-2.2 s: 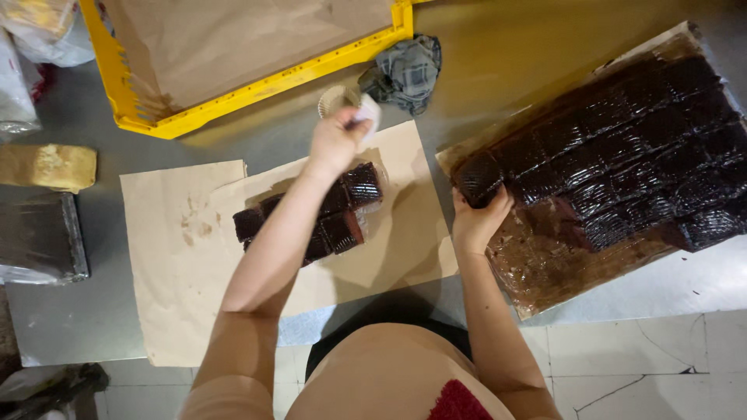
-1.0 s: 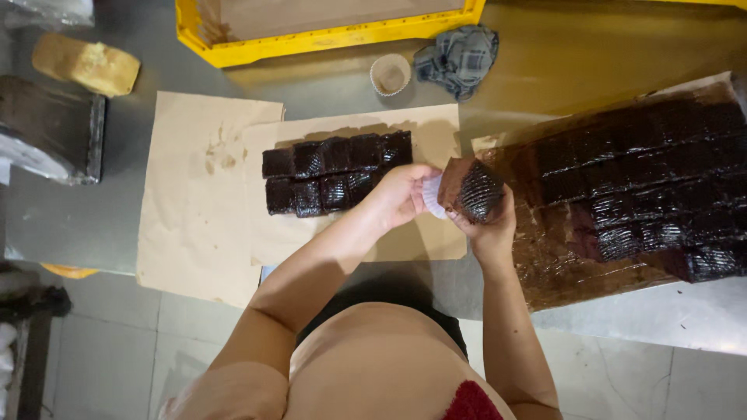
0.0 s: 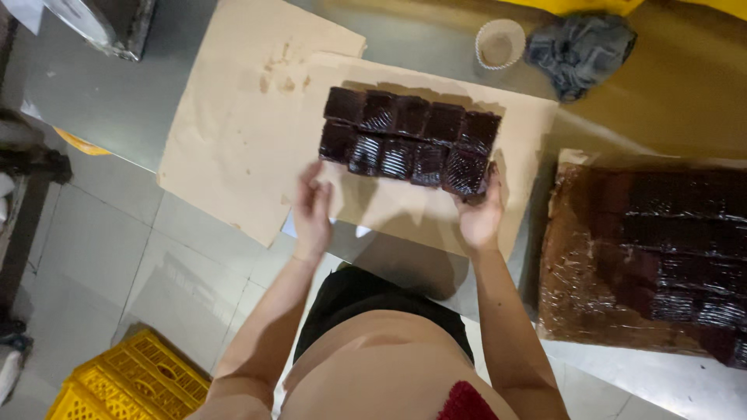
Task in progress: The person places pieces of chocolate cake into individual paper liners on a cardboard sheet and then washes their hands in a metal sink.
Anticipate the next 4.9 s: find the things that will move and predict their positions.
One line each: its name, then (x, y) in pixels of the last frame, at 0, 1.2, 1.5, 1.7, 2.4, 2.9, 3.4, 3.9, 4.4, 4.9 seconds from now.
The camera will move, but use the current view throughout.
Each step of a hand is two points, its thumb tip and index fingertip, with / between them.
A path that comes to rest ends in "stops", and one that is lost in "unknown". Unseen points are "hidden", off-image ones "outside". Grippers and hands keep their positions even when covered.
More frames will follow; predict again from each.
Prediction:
glazed chocolate cake piece: (466, 173) (436, 145) hidden hidden hidden hidden hidden hidden hidden hidden
left hand: (327, 186)/(319, 164) (516, 234)/(531, 218) outside outside outside outside outside unknown
right hand: (451, 193)/(487, 163) outside/(615, 389) outside outside outside outside outside outside outside outside

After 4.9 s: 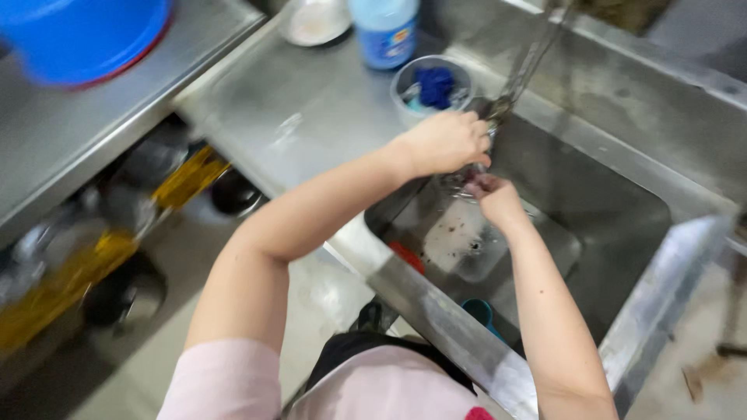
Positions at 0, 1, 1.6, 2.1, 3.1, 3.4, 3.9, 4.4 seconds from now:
metal faucet handle: (481, 131) (479, 111) (479, 111) (479, 111) (479, 111) (479, 111) (479, 111) hidden
left hand: (484, 167)/(471, 149) (476, 199)/(482, 196) (494, 194)/(502, 205) (491, 186)/(495, 191) (488, 193)/(492, 195) (480, 193)/(477, 200) (265, 117)/(252, 102) (330, 134)/(330, 119)
right hand: (468, 187)/(470, 182) (476, 196)/(476, 187) (488, 206)/(494, 190) (473, 214)/(486, 187) (448, 222)/(479, 190) (460, 215)/(458, 208) (476, 242)/(476, 243) (348, 250)/(360, 244)

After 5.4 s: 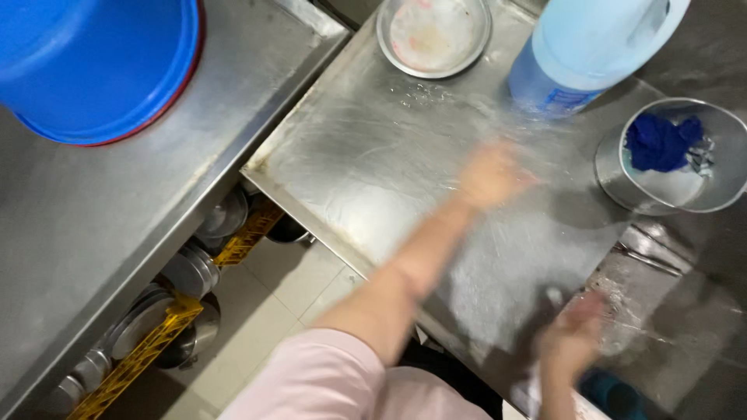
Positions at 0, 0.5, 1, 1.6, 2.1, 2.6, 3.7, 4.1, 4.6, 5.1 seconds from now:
light blue plastic jug with red cap: (593, 49) (593, 49) (593, 49) (593, 49) (593, 49) (669, 75) (681, 65) (577, 52) stops
metal pot holding blue cloth and scrubbers: (672, 157) (672, 157) (672, 157) (672, 157) (672, 157) (672, 157) (672, 157) (699, 167) outside outside
left hand: (533, 183)/(528, 161) (592, 180)/(593, 160) (552, 154)/(536, 126) (576, 153)/(572, 131) (603, 161)/(579, 124) (650, 77)/(637, 2) (643, 73)/(630, 28) (625, 182)/(611, 183) (634, 126)/(629, 154) (680, 129)/(667, 152)
right hand: (542, 287)/(565, 279) (455, 182)/(470, 163) (708, 306)/(693, 293) (523, 176)/(539, 164) (676, 297)/(687, 292) (357, 245)/(360, 212) (729, 282)/(706, 281) (380, 230)/(394, 200) (630, 182)/(615, 177) (616, 245)/(623, 236)

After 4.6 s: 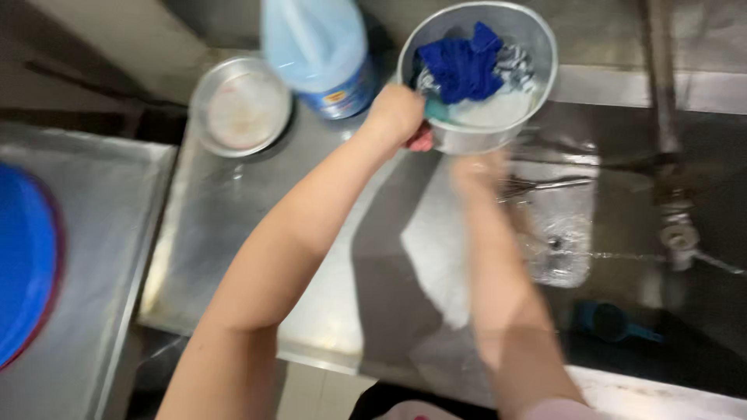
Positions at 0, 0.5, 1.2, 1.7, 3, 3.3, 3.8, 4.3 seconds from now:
metal pot holding blue cloth and scrubbers: (477, 76) (527, 76) (509, 103) (464, 44) stops
left hand: (422, 99)/(428, 126) (452, 92)/(453, 114) (451, 116)/(446, 137) (542, 201)/(542, 204) (527, 187)/(529, 192) (568, 143)/(574, 145) (652, 170)/(643, 142) (616, 143)/(614, 151)
right hand: (453, 146)/(447, 143) (476, 202)/(482, 191) (594, 158)/(600, 160) (578, 188)/(571, 186) (512, 170)/(510, 173) (550, 165)/(545, 164) (611, 125)/(605, 122) (608, 160)/(601, 156)

